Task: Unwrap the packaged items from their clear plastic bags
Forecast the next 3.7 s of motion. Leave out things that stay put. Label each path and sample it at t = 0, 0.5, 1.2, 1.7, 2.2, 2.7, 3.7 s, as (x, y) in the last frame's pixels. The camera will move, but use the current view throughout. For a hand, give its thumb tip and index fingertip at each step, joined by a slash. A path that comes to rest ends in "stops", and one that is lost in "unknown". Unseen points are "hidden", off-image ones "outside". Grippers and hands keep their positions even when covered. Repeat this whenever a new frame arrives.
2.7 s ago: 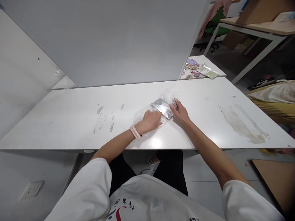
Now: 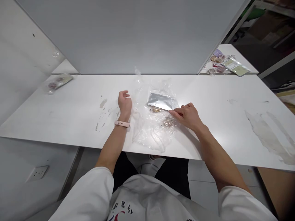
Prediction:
crumpled clear plastic wrap: (150, 120) (155, 124) (156, 122) (155, 122) (158, 122) (157, 120) (158, 115)
small gold wrapped snack: (168, 123) (168, 123) (169, 118) (169, 117) (177, 103) (192, 95) hidden
left hand: (130, 100)/(128, 92) (156, 113)/(158, 106) (156, 107)/(153, 107) (155, 105)/(154, 105) (160, 103)/(159, 109) (168, 116)/(167, 106) (168, 126)/(172, 122)
right hand: (169, 111)/(173, 119) (165, 131)/(163, 121) (167, 122)/(171, 117) (166, 122)/(166, 118) (180, 100)/(179, 94) (193, 94)/(196, 90) (196, 68)/(193, 62)

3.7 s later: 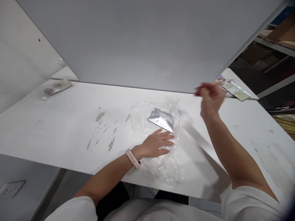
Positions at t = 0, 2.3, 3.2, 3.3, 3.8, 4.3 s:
crumpled clear plastic wrap: (159, 136) (163, 133) (147, 136) (147, 137) (143, 144) (131, 133)
left hand: (170, 152)/(175, 146) (168, 141)/(167, 144) (148, 136)/(150, 142) (140, 150)/(143, 139) (148, 140)/(145, 133) (137, 133)/(136, 125)
right hand: (202, 92)/(200, 86) (228, 97)/(231, 92) (151, 148)/(151, 142) (153, 142)/(154, 141) (151, 144)/(147, 138) (131, 145)/(128, 132)

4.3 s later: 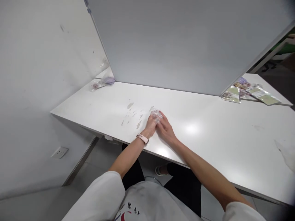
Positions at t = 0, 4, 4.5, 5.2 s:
purple sachets: (108, 81) (185, 116) (190, 113) (200, 124)
smooth clear plastic wrap: (106, 81) (184, 118) (190, 116) (198, 126)
silver foil packet with green label: (99, 85) hidden hidden (173, 101)
crumpled clear plastic wrap: (96, 87) hidden hidden (169, 102)
left hand: (161, 116)/(159, 111) (188, 122)/(177, 112) (188, 122)/(181, 109) (169, 110)/(167, 103)
right hand: (157, 122)/(154, 114) (192, 116)/(189, 113) (187, 113)/(188, 111) (202, 118)/(204, 121)

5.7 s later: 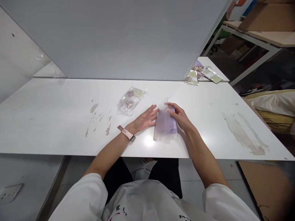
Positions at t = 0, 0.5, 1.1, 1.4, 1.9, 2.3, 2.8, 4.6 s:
purple sachets: (166, 123) (161, 123) (165, 119) (166, 118) (167, 119) (167, 120) (164, 117) hidden
smooth clear plastic wrap: (165, 123) (158, 124) (155, 116) (154, 114) (153, 115) (148, 116) (145, 115) (159, 116)
left hand: (156, 105)/(158, 104) (158, 119)/(152, 102) (149, 110)/(151, 101) (151, 109)/(153, 99) (139, 105)/(131, 94) (168, 133)/(164, 111) (166, 130)/(161, 107) (164, 125)/(163, 113)
right hand: (168, 108)/(165, 104) (160, 115)/(158, 107) (165, 109)/(166, 101) (158, 123)/(161, 101) (177, 116)/(177, 102) (175, 113)/(177, 101) (166, 115)/(166, 105) (198, 68)/(197, 65)

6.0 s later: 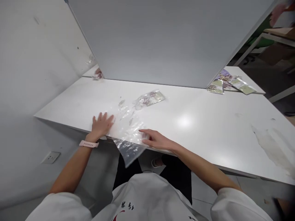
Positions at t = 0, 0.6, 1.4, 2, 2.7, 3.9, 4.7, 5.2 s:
smooth clear plastic wrap: (127, 132) (109, 116) (117, 101) (109, 102) (98, 102) stops
silver foil packet with green label: (152, 98) (152, 98) (152, 98) (152, 98) (167, 103) (166, 105) (164, 107) (162, 106)
crumpled clear plastic wrap: (148, 100) (148, 100) (148, 100) (148, 100) (165, 104) (161, 114) (153, 113) (154, 113)
left hand: (114, 122)/(112, 116) (114, 112)/(114, 106) (127, 95)/(123, 91) unknown
right hand: (143, 142)/(138, 132) (145, 124)/(142, 124) (145, 123)/(141, 123) (146, 122)/(142, 122) (174, 111)/(172, 110) (163, 118)/(161, 114) (163, 119)/(161, 117) (163, 118)/(161, 117)

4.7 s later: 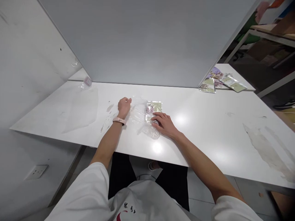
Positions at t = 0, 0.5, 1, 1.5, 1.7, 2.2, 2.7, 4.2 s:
silver foil packet with green label: (154, 110) (152, 110) (151, 113) (152, 112) (153, 114) (158, 113) (159, 112) (164, 118)
crumpled clear plastic wrap: (143, 118) (142, 119) (141, 128) (143, 124) (147, 126) (147, 126) (150, 123) (153, 125)
left hand: (132, 100)/(131, 104) (143, 122)/(144, 119) (132, 132)/(132, 133) (143, 109)/(141, 104) (147, 118)/(143, 103) (150, 122)/(146, 101) (158, 125)/(153, 104) (135, 103)/(136, 112)
right hand: (153, 124)/(151, 122) (154, 123)/(152, 121) (154, 122)/(155, 124) (155, 122)/(155, 126) (156, 118)/(155, 118) (154, 122)/(156, 112) (166, 117)/(165, 117) (174, 111)/(173, 114)

